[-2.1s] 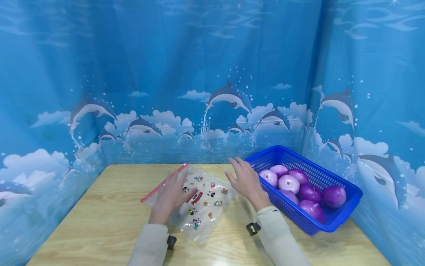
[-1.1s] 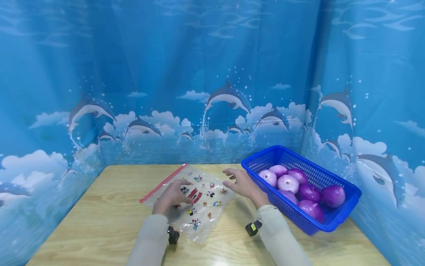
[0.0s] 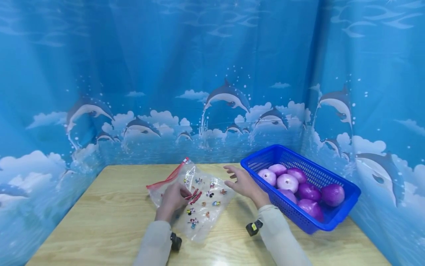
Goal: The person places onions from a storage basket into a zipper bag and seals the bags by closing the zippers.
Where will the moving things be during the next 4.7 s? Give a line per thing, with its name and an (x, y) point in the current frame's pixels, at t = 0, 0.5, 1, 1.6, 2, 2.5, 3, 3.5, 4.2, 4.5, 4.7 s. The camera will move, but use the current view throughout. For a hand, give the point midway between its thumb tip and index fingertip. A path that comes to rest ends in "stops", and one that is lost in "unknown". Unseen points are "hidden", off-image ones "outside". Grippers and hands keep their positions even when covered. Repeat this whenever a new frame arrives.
clear zipper bag with red zip and cartoon print: (194, 198) (190, 193) (189, 191) (191, 189) (192, 192) (193, 198) (194, 201) (192, 200) (189, 211) stops
left hand: (189, 200) (184, 195) (181, 193) (183, 192) (184, 195) (185, 200) (191, 201) (193, 206) (192, 205) (194, 208) (195, 209)

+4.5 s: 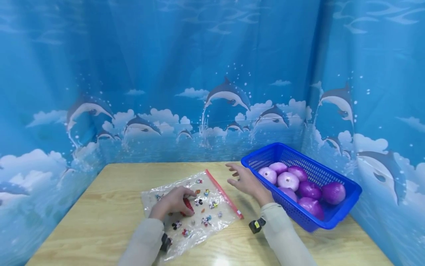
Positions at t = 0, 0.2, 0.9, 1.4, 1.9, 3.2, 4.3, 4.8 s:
clear zipper bag with red zip and cartoon print: (190, 209) (191, 209) (192, 209) (191, 210) (191, 209) (190, 190) (191, 187) (193, 188)
left hand: (195, 206) (195, 207) (193, 208) (193, 211) (192, 214) (186, 192) (190, 186) (201, 168)
right hand: (226, 172) (226, 173) (227, 173) (228, 173) (227, 173) (226, 172) (221, 180) (219, 179)

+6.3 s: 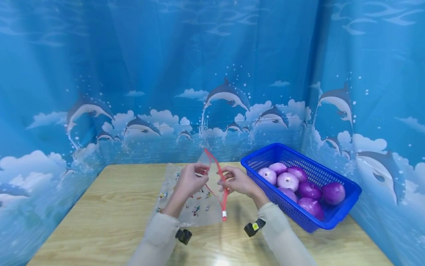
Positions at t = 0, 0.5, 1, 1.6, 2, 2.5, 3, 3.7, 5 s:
left hand: (208, 173) (207, 177) (203, 172) (207, 168) (200, 159) (195, 159) (195, 164) (194, 164) (194, 169)
right hand: (219, 179) (218, 179) (218, 180) (213, 184) (214, 187) (215, 189) (214, 189) (217, 191) (219, 184)

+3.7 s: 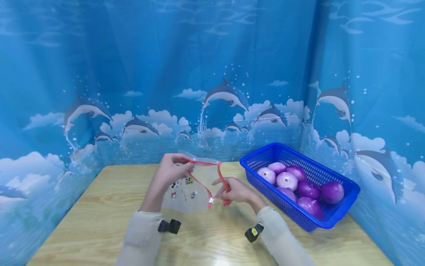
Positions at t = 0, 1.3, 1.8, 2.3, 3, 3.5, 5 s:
clear zipper bag with red zip and cartoon print: (190, 185) (191, 191) (193, 197) stops
left hand: (193, 164) (192, 169) (195, 173) (196, 175) (198, 178) stops

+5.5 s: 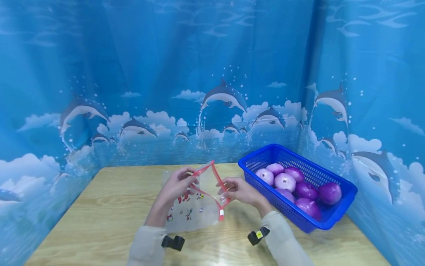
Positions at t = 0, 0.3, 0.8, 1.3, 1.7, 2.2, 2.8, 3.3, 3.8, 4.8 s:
left hand: (198, 176) (196, 174) (196, 174) (198, 176) (199, 179) (195, 174) (197, 176) (198, 177) (200, 180) (200, 187)
right hand: (220, 191) (220, 192) (220, 192) (220, 189) (220, 190) (221, 192) (221, 191) (220, 192) (221, 195) (221, 199)

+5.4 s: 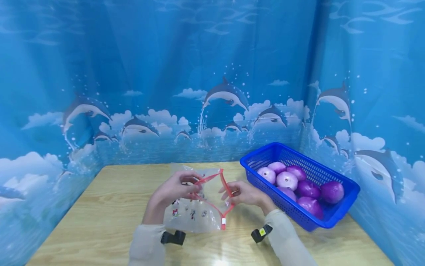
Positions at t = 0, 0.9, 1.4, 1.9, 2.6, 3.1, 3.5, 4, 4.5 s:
left hand: (202, 185) (198, 177) (193, 175) (197, 176) (196, 177) (196, 176) stops
right hand: (224, 198) (222, 187) (228, 187) (220, 189) (229, 187) (223, 188) (227, 187) stops

